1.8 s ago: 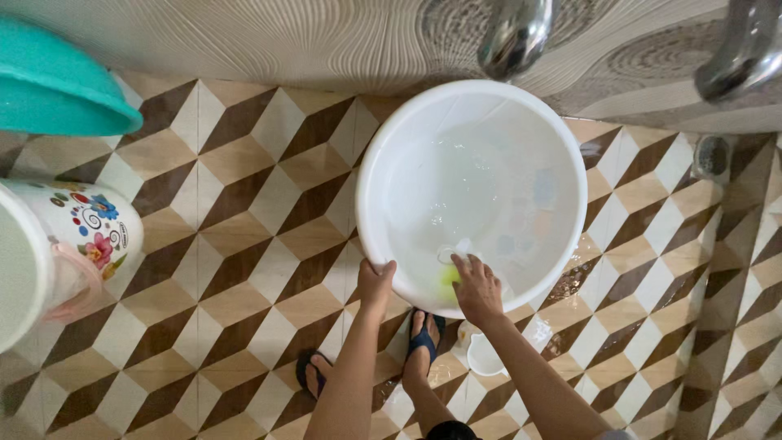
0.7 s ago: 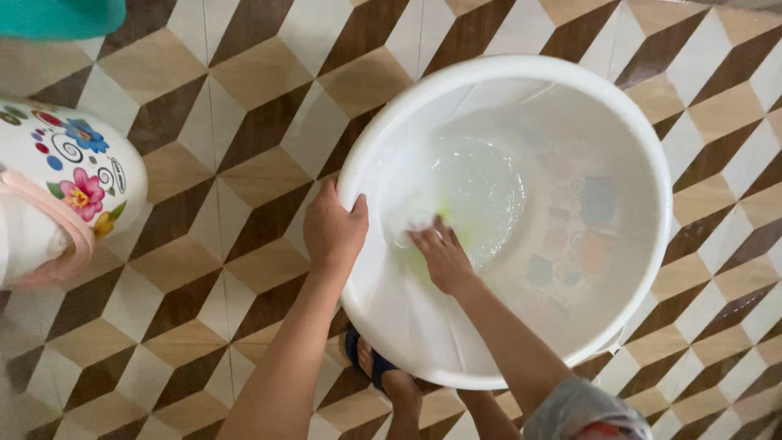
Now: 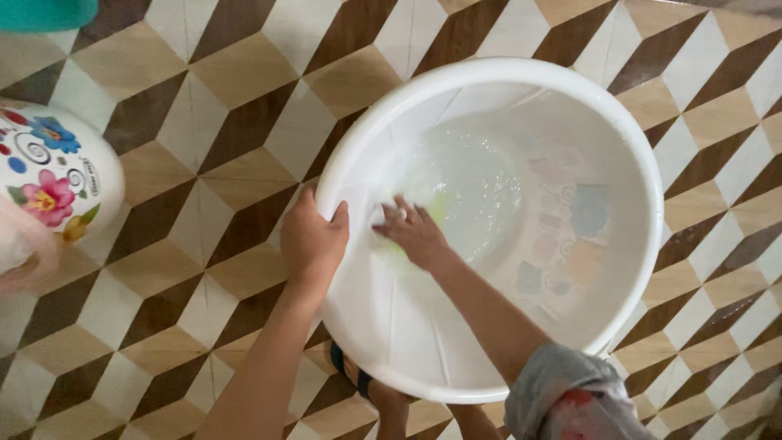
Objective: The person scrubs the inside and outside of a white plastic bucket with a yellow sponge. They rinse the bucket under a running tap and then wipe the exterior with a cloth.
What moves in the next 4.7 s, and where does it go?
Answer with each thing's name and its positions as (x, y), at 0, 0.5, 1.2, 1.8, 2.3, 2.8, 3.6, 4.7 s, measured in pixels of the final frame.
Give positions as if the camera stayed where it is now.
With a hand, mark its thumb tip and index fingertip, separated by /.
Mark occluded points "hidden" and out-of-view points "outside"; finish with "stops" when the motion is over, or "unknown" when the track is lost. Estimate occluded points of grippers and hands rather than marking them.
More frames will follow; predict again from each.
white plastic tub with flower print: (489, 230) (501, 235) (497, 247) (496, 242) (514, 225) (482, 217) (474, 235) outside
yellow mesh sponge: (413, 222) (419, 241) (434, 203) (454, 203) (452, 186) (372, 299) (384, 333) (486, 277)
left hand: (346, 203)/(329, 188) (351, 206)/(329, 198) (348, 209)/(326, 191) (345, 209)/(319, 199) (362, 199)/(334, 184) (348, 194)/(323, 190) (354, 264)/(354, 251) outside
right hand: (404, 234)/(375, 225) (400, 258)/(379, 234) (424, 199)/(424, 169) (441, 215)/(454, 173) (444, 188)/(444, 150) (383, 309)/(386, 293) (395, 335)/(385, 309) (483, 290)/(493, 271)

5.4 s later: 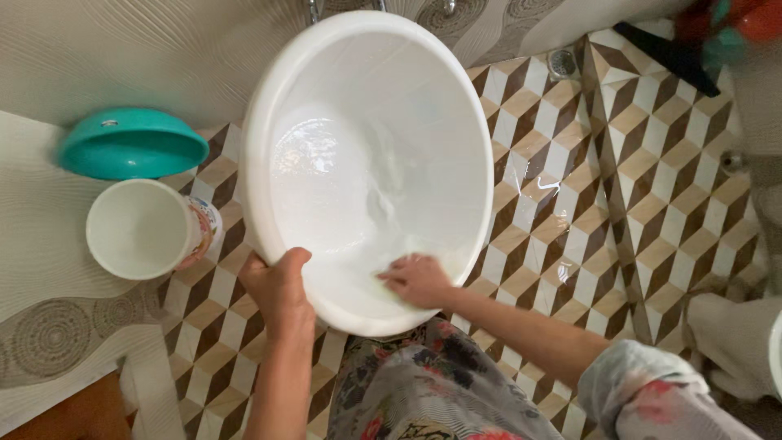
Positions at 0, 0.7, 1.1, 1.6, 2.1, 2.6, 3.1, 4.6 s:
white plastic tub with flower print: (368, 174) (354, 184) (340, 217) (383, 230) (436, 214) (420, 227) (401, 231) (356, 204)
yellow mesh sponge: (415, 271) (343, 290) (408, 292) (402, 284) (397, 278) (399, 193) (352, 200) (448, 66)
left hand: (303, 252)/(299, 241) (310, 225)/(280, 208) (267, 244)/(252, 210) (311, 263)/(308, 234) (357, 258)/(355, 219) (336, 279)/(336, 241) (340, 225)/(340, 214) (298, 247)/(282, 242)
right hand: (384, 283)/(375, 277) (351, 292)/(350, 258) (400, 310)/(391, 303) (269, 272)/(264, 251) (381, 289)/(381, 269) (410, 200)/(401, 179) (358, 235)/(353, 197) (424, 58)/(417, 6)

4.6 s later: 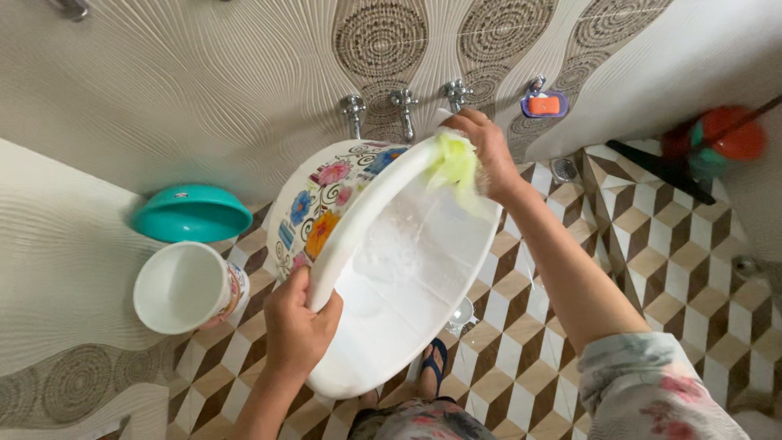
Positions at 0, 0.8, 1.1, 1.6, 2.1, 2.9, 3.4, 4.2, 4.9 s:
white plastic tub with flower print: (381, 259) (376, 242) (375, 241) (381, 257) (385, 261) (341, 275) (360, 266) (393, 280) (427, 328)
yellow mesh sponge: (452, 165) (399, 181) (394, 187) (422, 161) (432, 166) (373, 361) (333, 372) hidden hidden
left hand: (336, 289)/(324, 285) (331, 268)/(311, 274) (328, 260)/(310, 263) (336, 275)/(318, 284) (340, 289)/(337, 298) (279, 322)/(274, 316) (297, 313)/(288, 314) (360, 301)/(356, 304) (404, 326)/(401, 324)
right hand: (435, 160)/(430, 129) (398, 179)/(385, 150) (396, 164)/(387, 140) (420, 172)/(408, 140) (440, 174)/(444, 125) (379, 373)/(373, 348) (349, 377)/(348, 382) (386, 403)/(382, 361) (417, 401)/(413, 380)

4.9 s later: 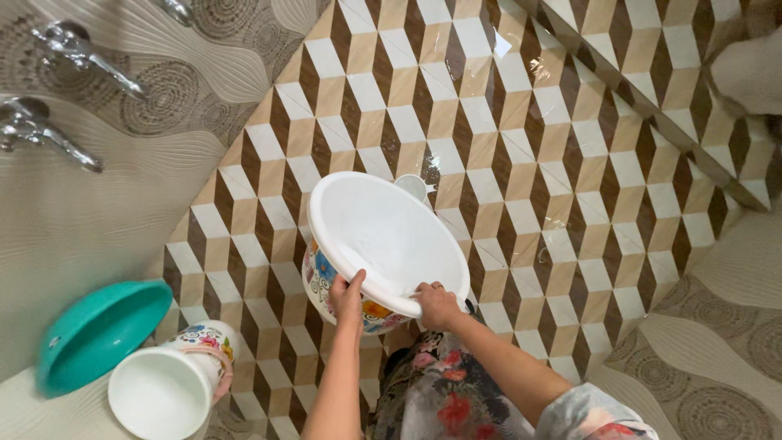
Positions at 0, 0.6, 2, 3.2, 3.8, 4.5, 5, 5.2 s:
white plastic tub with flower print: (385, 251) (383, 253) (372, 247) (252, 405) outside outside outside outside
yellow mesh sponge: hidden hidden hidden (196, 147) (237, 113) (148, 164) (200, 78) (254, 264)
left hand: (361, 273)/(359, 270) (374, 261)/(370, 261) (393, 253)/(380, 251) outside outside outside outside outside
right hand: (427, 318)/(411, 302) (428, 313)/(419, 290) (425, 317)/(416, 289) (208, 134)/(162, 104) (253, 136)/(216, 79) (182, 166)/(103, 122) (238, 98)/(163, 43) (276, 284)/(243, 243)

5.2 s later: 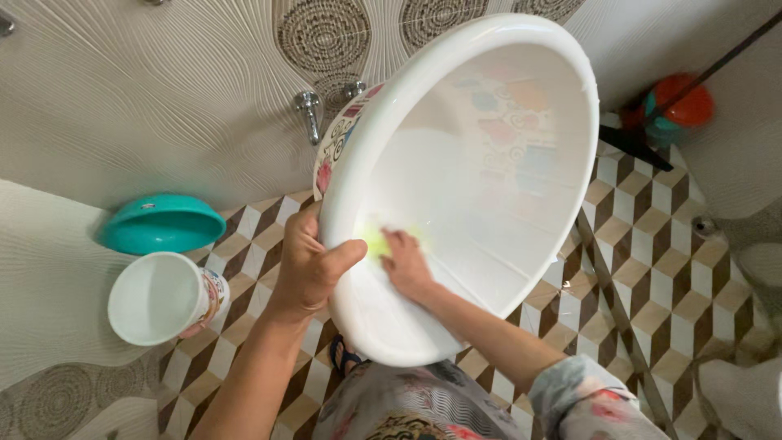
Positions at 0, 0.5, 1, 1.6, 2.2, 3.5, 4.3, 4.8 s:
white plastic tub with flower print: (455, 189) (456, 199) (447, 207) (431, 200) (426, 198) (438, 210) (383, 201) (392, 210)
yellow mesh sponge: (381, 242) (413, 216) (441, 182) (422, 220) (468, 215) (465, 219) (450, 192) (435, 162)
left hand: (355, 243)/(361, 229) (346, 261)/(355, 238) (344, 262)/(352, 247) (334, 275)/(339, 259) (329, 273)/(334, 252) (344, 278)/(344, 274) (381, 212)/(377, 199) (295, 206)/(278, 214)
right hand: (384, 260)/(385, 228) (414, 221)/(431, 189) (448, 187)/(450, 161) (431, 231)/(418, 200) (438, 229)/(449, 227) (420, 232)/(414, 214) (352, 261)/(329, 255) (487, 134)/(432, 113)

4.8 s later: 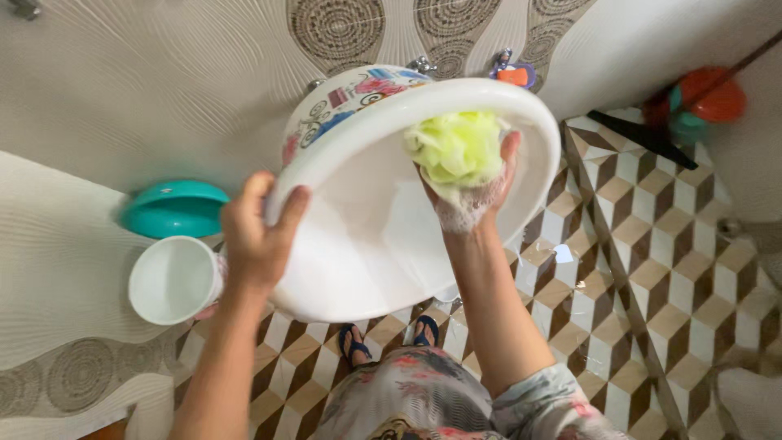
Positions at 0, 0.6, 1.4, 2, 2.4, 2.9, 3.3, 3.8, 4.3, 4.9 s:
white plastic tub with flower print: (409, 196) (418, 176) (412, 164) (352, 184) (408, 174) (413, 195) (439, 196) (386, 176) (372, 187) (397, 224)
yellow mesh sponge: (456, 150) (458, 182) (394, 265) (386, 277) (381, 285) (408, 259) (426, 242) (453, 217) (419, 261) (377, 316)
left hand: (313, 186)/(297, 193) (334, 214)/(335, 209) (350, 201)/(350, 187) (339, 232)/(350, 246) (334, 198)/(325, 191) (372, 229)/(369, 224) (359, 237)/(358, 224) (319, 212)/(316, 192) (407, 122)/(392, 150) (354, 197)/(353, 196)
right hand: (512, 123)/(456, 99) (450, 208)/(440, 182) (373, 266)/(371, 245) (434, 117)/(406, 116) (383, 302)/(369, 271) (344, 276)/(340, 253) (408, 249)/(400, 239) (424, 247)/(414, 232) (364, 262)/(389, 233) (385, 325)/(367, 314)

